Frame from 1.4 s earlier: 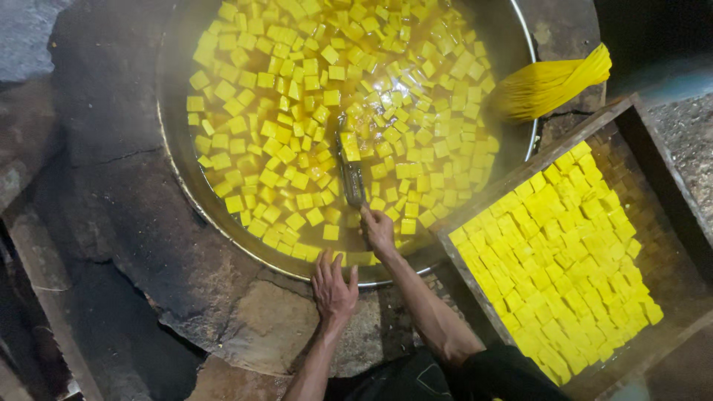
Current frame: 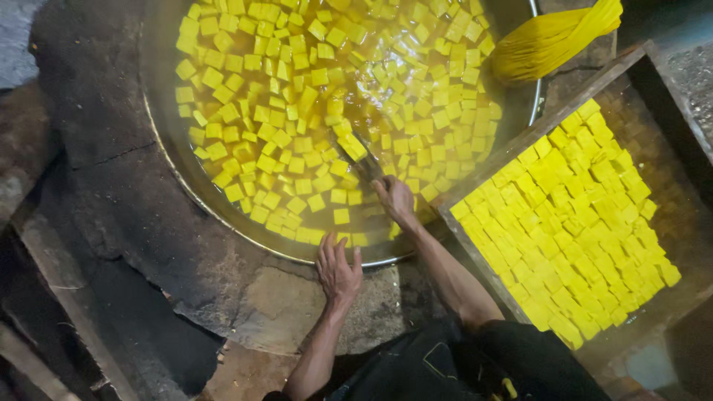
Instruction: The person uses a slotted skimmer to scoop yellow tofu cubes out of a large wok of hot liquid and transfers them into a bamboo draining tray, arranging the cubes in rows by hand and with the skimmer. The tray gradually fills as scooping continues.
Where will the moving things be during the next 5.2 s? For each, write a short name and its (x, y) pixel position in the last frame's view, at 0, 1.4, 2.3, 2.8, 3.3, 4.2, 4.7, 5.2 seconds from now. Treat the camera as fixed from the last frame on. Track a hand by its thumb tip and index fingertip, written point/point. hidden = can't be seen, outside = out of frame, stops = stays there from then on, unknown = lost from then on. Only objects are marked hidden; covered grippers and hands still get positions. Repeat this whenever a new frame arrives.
slotted metal skimmer: (363, 163) (489, 170) outside outside (647, 236) (374, 180) (366, 165) (361, 121)
scoop of yellow tofu cubes: (350, 141) (486, 140) (682, 246) hidden hidden hidden hidden hidden
scoop of yellow tofu cubes: hidden hidden hidden hidden hidden hidden (367, 140) (357, 89)
left hand: (358, 250)/(343, 238) (351, 243)/(337, 237) (617, 252)/(625, 240) (680, 240)/(686, 219) (420, 236)/(402, 223) (377, 248)/(361, 234) stops
right hand: (370, 180)/(381, 177) (514, 227)/(511, 220) outside outside (638, 298)/(626, 298) (378, 192)/(384, 195) (373, 182)/(371, 196) (367, 147)/(369, 166)

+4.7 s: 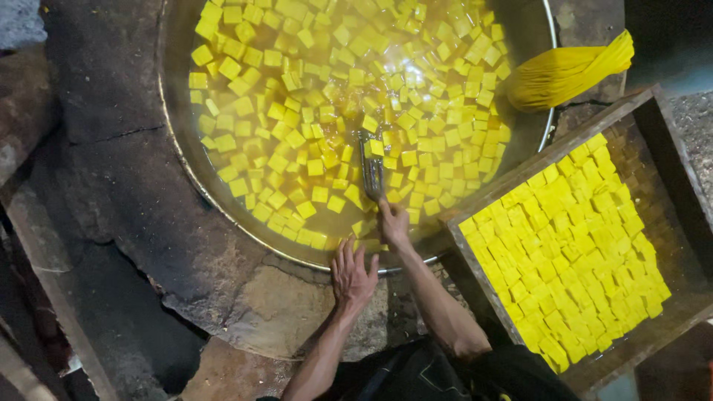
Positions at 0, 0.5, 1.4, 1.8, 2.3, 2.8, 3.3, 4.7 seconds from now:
slotted metal skimmer: (372, 173) (372, 128) (387, 179) (385, 178) (367, 144) (414, 137) (644, 226) (685, 220)
scoop of yellow tofu cubes: (377, 147) (372, 96) (388, 173) (386, 166) (356, 124) (407, 113) (648, 210) hidden
left hand: (377, 259)/(362, 246) (374, 258)/(359, 247) (377, 262)/(366, 250) (377, 263)/(367, 250) (375, 258)/(364, 246) (369, 241)/(352, 228) (511, 270)/(508, 248) (525, 282)/(518, 258)
right hand: (378, 191)/(374, 204) (376, 155)/(375, 174) (402, 218)/(401, 222) (398, 210)/(398, 218) (377, 167)/(381, 173) (447, 190)/(437, 193) (648, 279)/(638, 275) (653, 268)/(648, 270)

